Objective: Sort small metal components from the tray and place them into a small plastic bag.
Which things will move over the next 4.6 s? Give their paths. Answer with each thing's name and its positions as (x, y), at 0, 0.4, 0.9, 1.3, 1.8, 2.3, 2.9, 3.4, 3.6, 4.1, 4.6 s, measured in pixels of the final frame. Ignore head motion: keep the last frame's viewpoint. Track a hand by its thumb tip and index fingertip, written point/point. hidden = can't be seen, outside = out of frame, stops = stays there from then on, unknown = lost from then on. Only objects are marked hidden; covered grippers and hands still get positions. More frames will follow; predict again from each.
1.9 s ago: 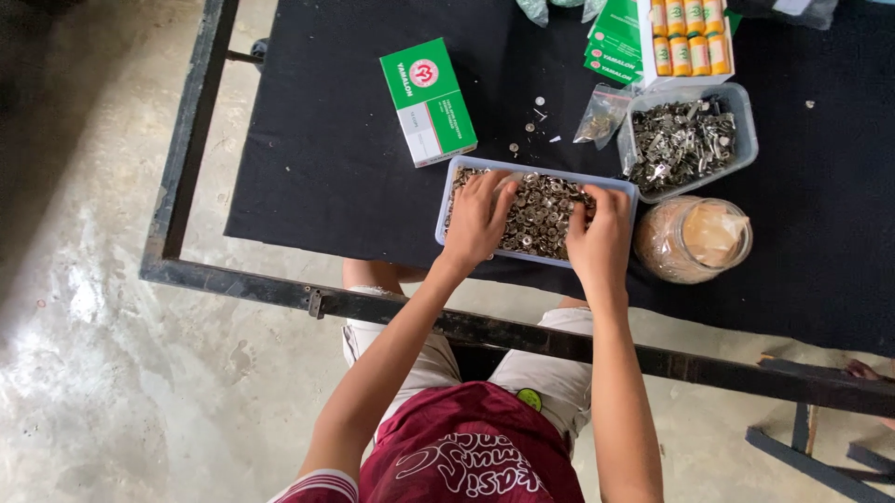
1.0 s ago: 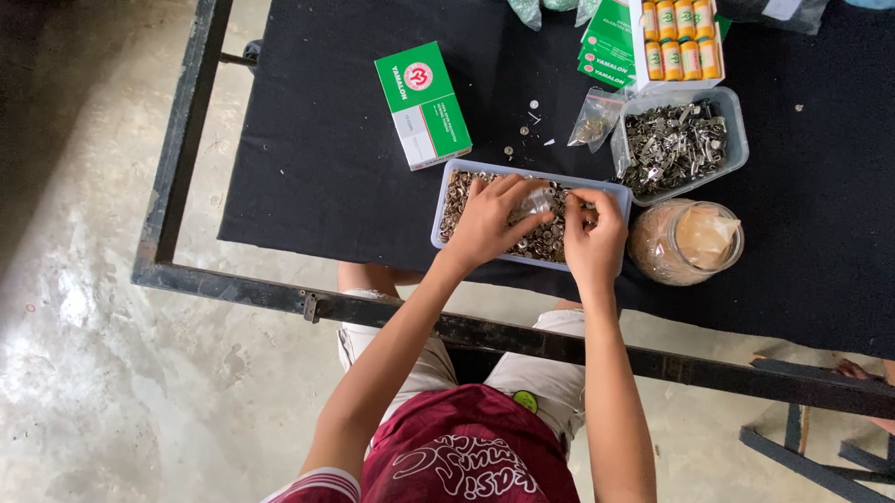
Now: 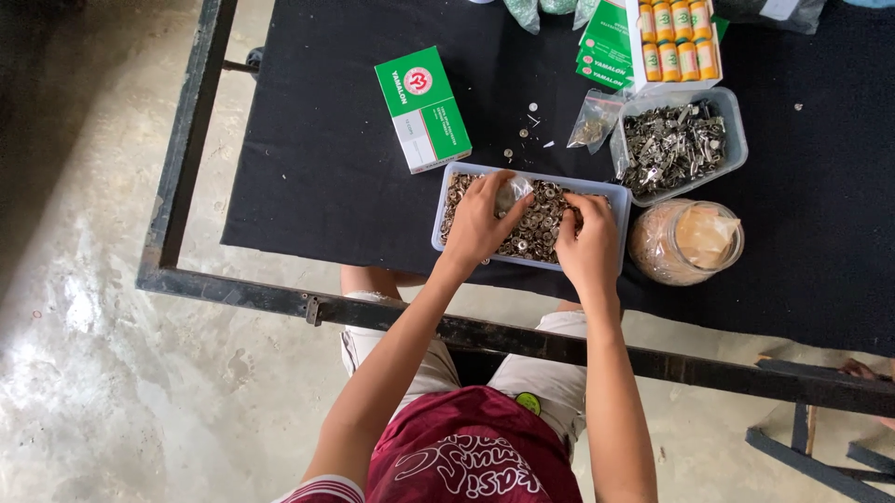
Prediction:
small clear plastic bag: (512, 194) (513, 195) (513, 200) (509, 195) (513, 206) (516, 213) (519, 221) (521, 220) (522, 217) (513, 205) (507, 197)
small metal snap piece: hidden hidden hidden hidden (559, 232) (554, 213) (544, 216) hidden hidden hidden hidden
left hand: (531, 201)/(513, 176) (534, 203)/(522, 176) (536, 215)/(526, 167) (530, 202)/(523, 179) (537, 221)/(532, 186) (533, 226)/(533, 195) (546, 238)/(542, 207) (535, 236)/(540, 197) (540, 234)/(541, 194) (534, 215)/(528, 188) (524, 197)/(529, 177)
right hand: (572, 210)/(567, 196) (544, 221)/(552, 207) (566, 214)/(568, 211) (583, 217)/(571, 204) (558, 237)/(562, 231) (561, 218)/(558, 206) (551, 220)/(552, 215) (544, 223)/(535, 194) (555, 222)/(541, 194) (551, 217)/(554, 201) (565, 219)/(565, 194)

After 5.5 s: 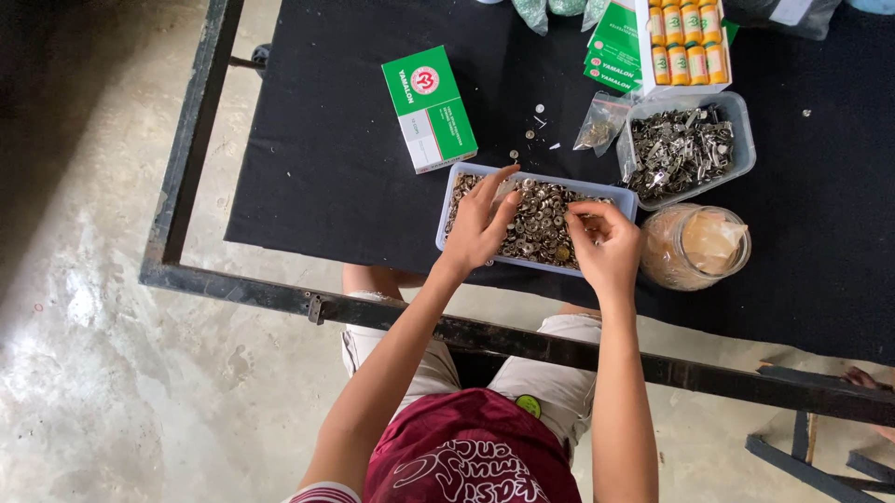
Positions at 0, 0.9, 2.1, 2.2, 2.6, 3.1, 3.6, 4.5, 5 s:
small clear plastic bag: (502, 194) (500, 196) (516, 207) (516, 207) (515, 208) (518, 214) (523, 214) (515, 202) (528, 219)
left hand: (518, 196)/(520, 169) (522, 200)/(517, 166) (538, 225)/(526, 187) (536, 225)/(526, 188) (536, 224)/(527, 189) (538, 223)/(531, 192) (541, 225)/(535, 192) (525, 209)/(527, 188) (542, 238)/(541, 197)

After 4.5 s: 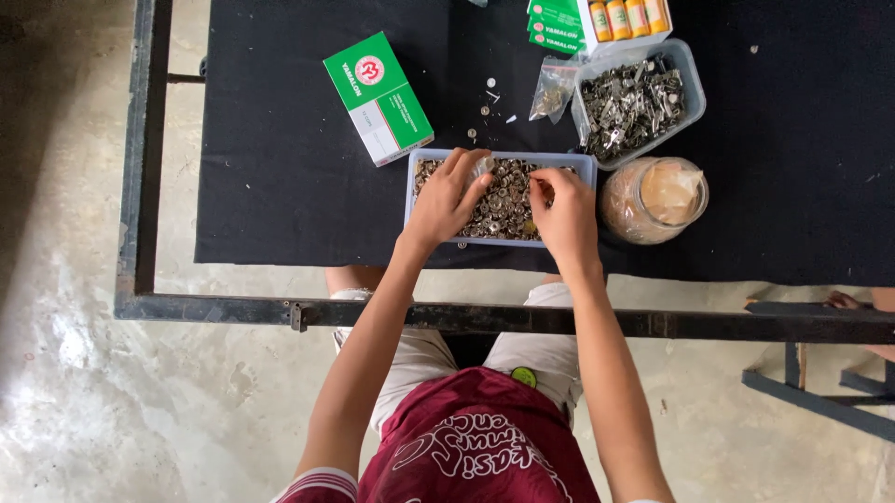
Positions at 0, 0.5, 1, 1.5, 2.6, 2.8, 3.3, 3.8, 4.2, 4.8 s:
small clear plastic bag: (480, 172) (496, 187) (497, 190) (475, 169) (477, 182) (478, 182) (484, 187) (489, 195) (471, 165) (474, 175)
left hand: (490, 177)/(491, 155) (513, 204)/(505, 162) (515, 205)/(511, 168) (487, 173)/(484, 155) (502, 192)/(491, 160) (502, 188)/(492, 161) (508, 205)/(496, 166) (508, 213)/(506, 178) (471, 167)/(477, 154) (495, 183)/(485, 158)
right hand: (535, 179)/(532, 174) (523, 183)/(527, 177) (517, 183)/(512, 179) (530, 188)/(524, 173) (522, 185)/(522, 179) (521, 182)/(521, 178) (529, 172)/(532, 174) (510, 187)/(514, 189) (525, 176)/(525, 167) (533, 176)/(530, 175)

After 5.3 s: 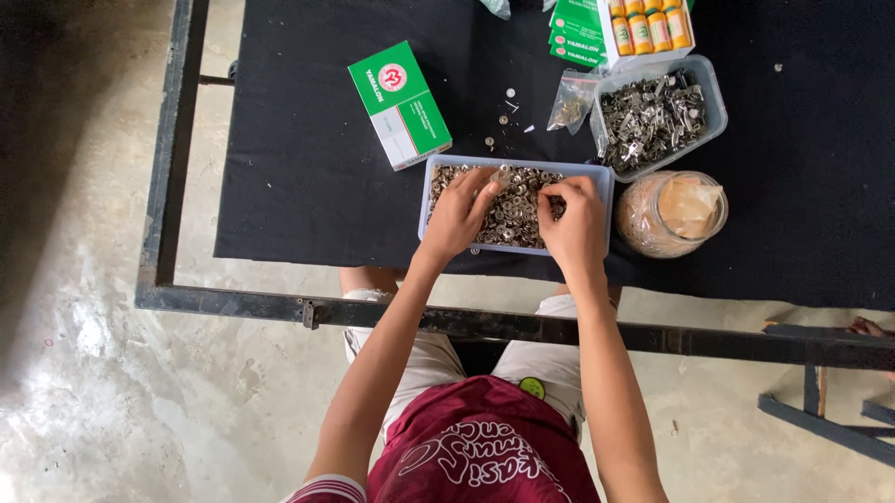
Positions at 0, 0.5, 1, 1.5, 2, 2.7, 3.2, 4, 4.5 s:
small clear plastic bag: (494, 182) (496, 194) (497, 190) (501, 196) (505, 206) (483, 177) (501, 198) (474, 176) (489, 195)
small metal snap piece: hidden hidden hidden (550, 187) (528, 197) hidden hidden hidden hidden
left hand: (497, 184)/(502, 172) (520, 210)/(511, 177) (513, 200)/(506, 178) (520, 212)/(512, 179) (526, 226)/(520, 191) (475, 171)/(488, 164) (523, 218)/(513, 176) (448, 160)/(462, 186) (475, 169)/(480, 203)
right hand: (544, 197)/(543, 194) (551, 197)/(552, 188) (565, 191)/(558, 186) (554, 188)/(551, 185) (534, 204)/(531, 194) (545, 195)/(544, 183) (540, 189)/(543, 186) (532, 208)/(530, 193) (540, 194)/(541, 191)

